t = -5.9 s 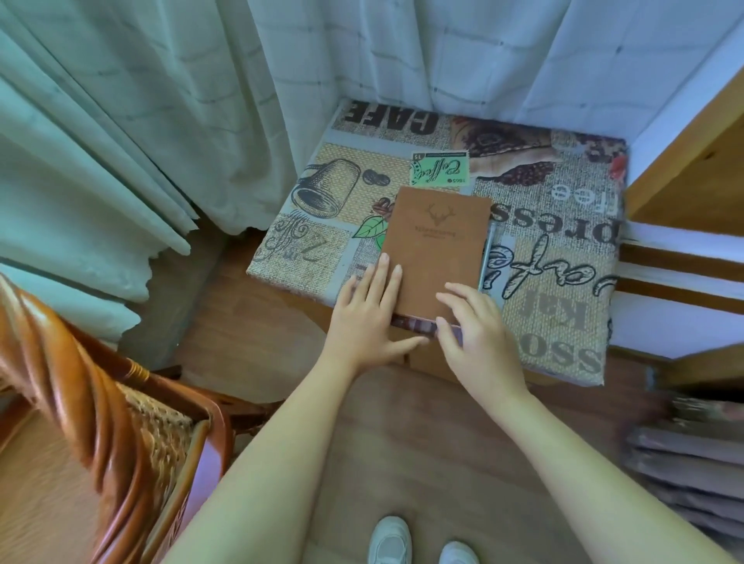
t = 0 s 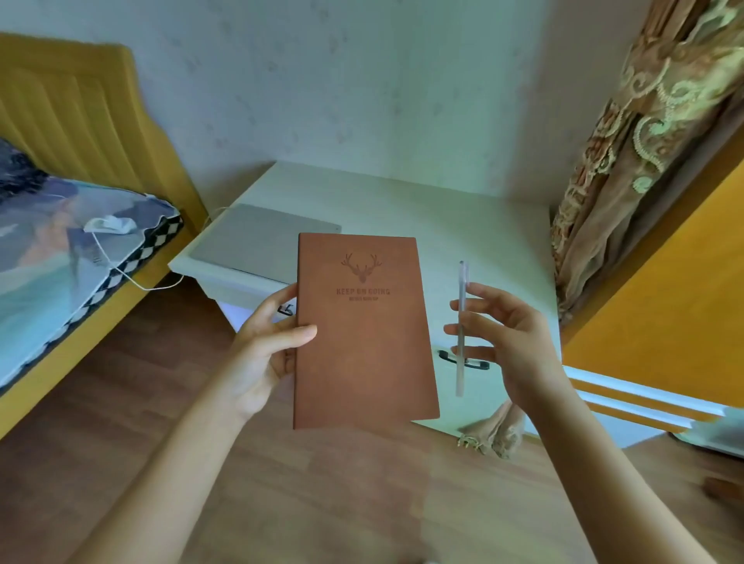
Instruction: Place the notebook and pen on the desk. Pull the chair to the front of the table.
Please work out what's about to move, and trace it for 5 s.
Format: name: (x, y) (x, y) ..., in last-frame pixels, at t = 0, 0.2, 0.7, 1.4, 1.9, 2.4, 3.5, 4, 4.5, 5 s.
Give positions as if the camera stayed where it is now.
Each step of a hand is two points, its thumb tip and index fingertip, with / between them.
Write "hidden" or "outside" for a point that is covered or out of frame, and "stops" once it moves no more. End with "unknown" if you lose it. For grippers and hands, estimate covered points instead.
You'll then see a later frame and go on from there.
brown notebook with deer emblem: (363, 329) (397, 281) (422, 248) (418, 276) stops
white translucent pen: (462, 329) (476, 287) (478, 260) (460, 285) (459, 284) (456, 278) stops
left hand: (321, 334)/(314, 281) (362, 286)/(356, 250) (401, 247)/(395, 231) (397, 273)/(395, 260) (395, 273)/(411, 254) (420, 286)/(421, 274) (652, 446)/(681, 419) outside outside outside
right hand: (464, 319)/(463, 291) (478, 276)/(476, 255) (478, 250)/(479, 240) (463, 279)/(463, 270) (464, 277)/(463, 270) (457, 302)/(458, 280) (728, 528)/outside outside unknown

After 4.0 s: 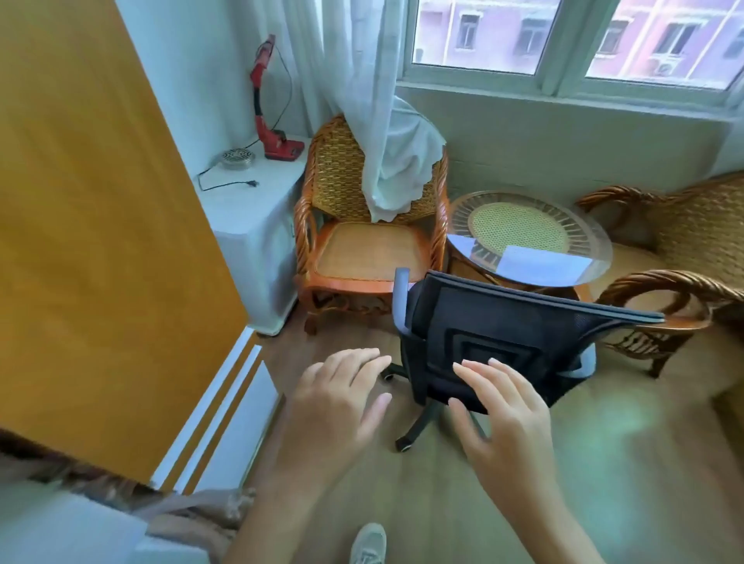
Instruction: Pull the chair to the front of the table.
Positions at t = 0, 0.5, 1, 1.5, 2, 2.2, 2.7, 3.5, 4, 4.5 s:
black office chair: (494, 349) (494, 349) (495, 334) (495, 344) (502, 381) (513, 415) (536, 485) outside outside outside
left hand: (384, 395)/(385, 359) (478, 296)/(480, 275) (523, 296)/(509, 297) (523, 312)/(510, 312) (537, 386)/(541, 370) (557, 445)/(568, 422) outside/(621, 543) outside unknown
right hand: (457, 403)/(459, 368) (558, 319)/(561, 300) (562, 298)/(557, 287) (568, 326)/(556, 325) (603, 380)/(587, 366) (643, 431)/(617, 422) outside/(684, 542) outside unknown

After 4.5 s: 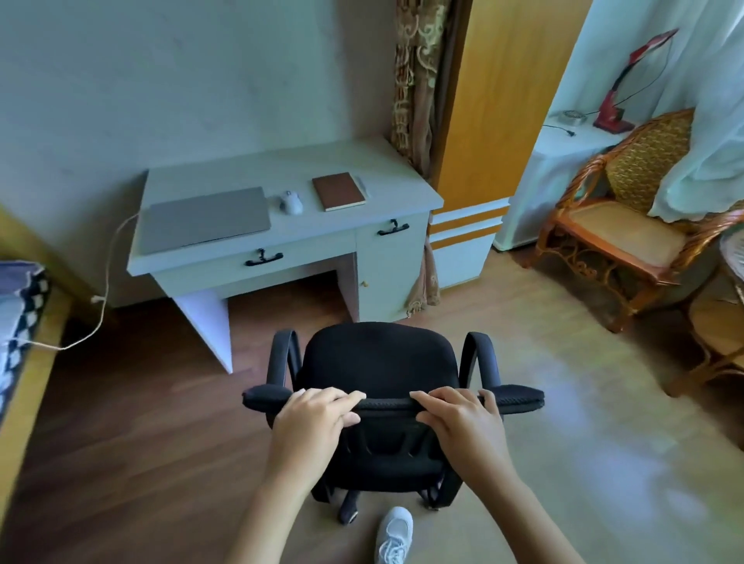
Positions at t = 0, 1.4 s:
black office chair: (384, 407) (250, 300)
left hand: (357, 434)/(362, 407) (229, 300)/(237, 287)
right hand: (424, 410)/(417, 399) (285, 288)/(283, 287)

